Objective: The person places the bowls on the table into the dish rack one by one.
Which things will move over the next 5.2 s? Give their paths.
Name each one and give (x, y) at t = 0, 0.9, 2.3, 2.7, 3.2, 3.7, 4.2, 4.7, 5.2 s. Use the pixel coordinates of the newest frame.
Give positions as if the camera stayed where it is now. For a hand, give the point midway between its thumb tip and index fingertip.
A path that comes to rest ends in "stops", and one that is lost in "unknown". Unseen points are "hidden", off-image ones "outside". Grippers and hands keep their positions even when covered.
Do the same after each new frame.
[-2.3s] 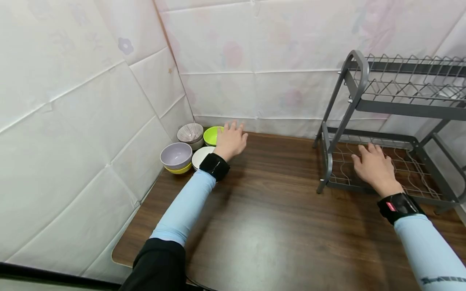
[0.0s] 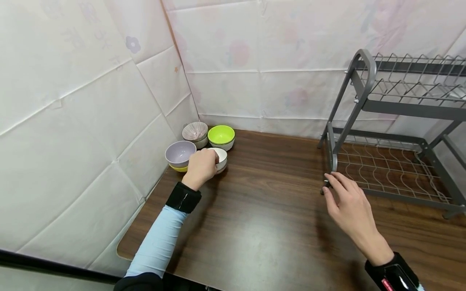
white bowl with dark rim: (218, 158) (226, 149) (289, 167) (301, 172) (306, 174) (306, 175) (306, 177) (312, 175) (322, 173)
left hand: (209, 165) (216, 156) (273, 180) (281, 182) (286, 184) (285, 184) (288, 182) (280, 167) (276, 167)
right hand: (321, 182) (318, 183) (311, 182) (310, 187) (310, 192) (308, 194) (309, 194) (315, 192) (332, 189)

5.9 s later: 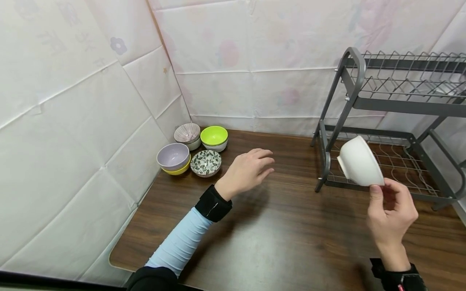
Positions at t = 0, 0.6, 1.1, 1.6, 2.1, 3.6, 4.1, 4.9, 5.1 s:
white bowl with dark rim: (360, 162) (369, 143) (351, 134) (337, 132) (336, 130) (333, 134) stops
left hand: (268, 167) (268, 168) (267, 168) (263, 167) (261, 167) (261, 169) (260, 168) (218, 152) (192, 148)
right hand: (376, 182) (378, 159) (357, 140) (341, 136) (337, 132) (340, 137) (346, 152) (320, 172) (320, 172)

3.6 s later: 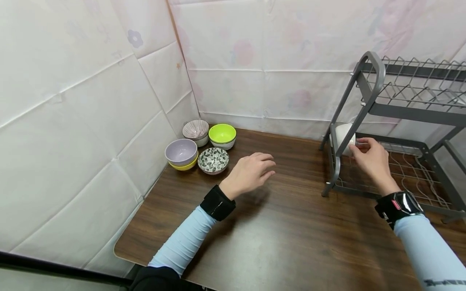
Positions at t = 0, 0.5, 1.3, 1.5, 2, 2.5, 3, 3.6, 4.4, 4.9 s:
lavender bowl: (181, 152) (181, 152) (181, 152) (181, 152) (183, 148) (183, 147) (184, 148) (184, 147) (187, 143) (198, 135)
left hand: (269, 170) (268, 169) (226, 150) (201, 145) (187, 151) (187, 157) (186, 159) (186, 157) (188, 152) (197, 145)
right hand: (351, 142) (357, 157) (330, 176) (329, 176) (328, 177) (326, 179) (324, 180) stops

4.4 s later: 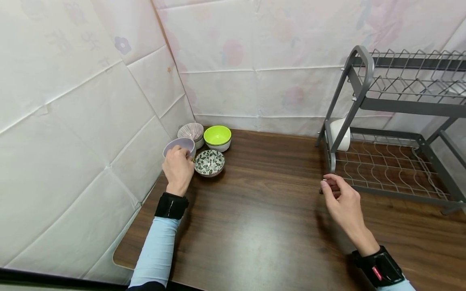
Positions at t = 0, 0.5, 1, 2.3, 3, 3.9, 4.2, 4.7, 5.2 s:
lavender bowl: (179, 147) (189, 138) (206, 137) (260, 153) (284, 167) (293, 174) (294, 175) (295, 175) (299, 176)
left hand: (183, 156) (191, 148) (208, 147) (255, 168) (274, 184) (280, 191) (281, 192) (282, 192) (276, 177)
right hand: (318, 180) (318, 180) (318, 179) (310, 180) (298, 185) (297, 192) (296, 194) (297, 194) (302, 191)

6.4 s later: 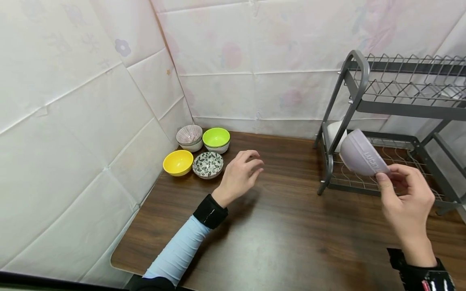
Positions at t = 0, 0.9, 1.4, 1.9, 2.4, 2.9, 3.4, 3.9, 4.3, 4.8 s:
lavender bowl: (362, 154) (371, 138) (362, 138) (360, 136) (361, 137) stops
left hand: (256, 167) (256, 168) (254, 169) (254, 168) (254, 169) (255, 169) (254, 171) (246, 168) (226, 149) (213, 146)
right hand: (381, 171) (379, 146) (366, 142) (362, 139) (365, 140) (365, 140) (373, 138) (365, 147) (358, 162) (334, 176)

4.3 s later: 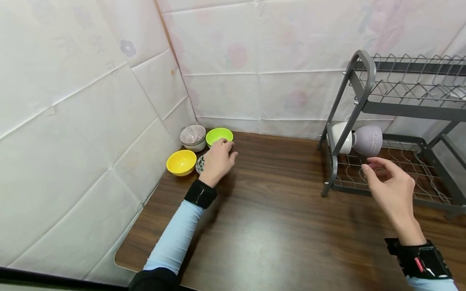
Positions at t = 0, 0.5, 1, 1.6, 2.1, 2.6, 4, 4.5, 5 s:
lime green bowl: (219, 136) (221, 136) (222, 137) (222, 138) (222, 135) (231, 131) (293, 173) (297, 178) (304, 176)
left hand: (229, 149) (216, 146) (215, 146) (213, 146) (211, 140) (222, 139) (276, 184) (280, 188) (284, 181)
right hand: (363, 163) (338, 177) (320, 186) (313, 189) (310, 191) (310, 191) (305, 187) (304, 196) (307, 192)

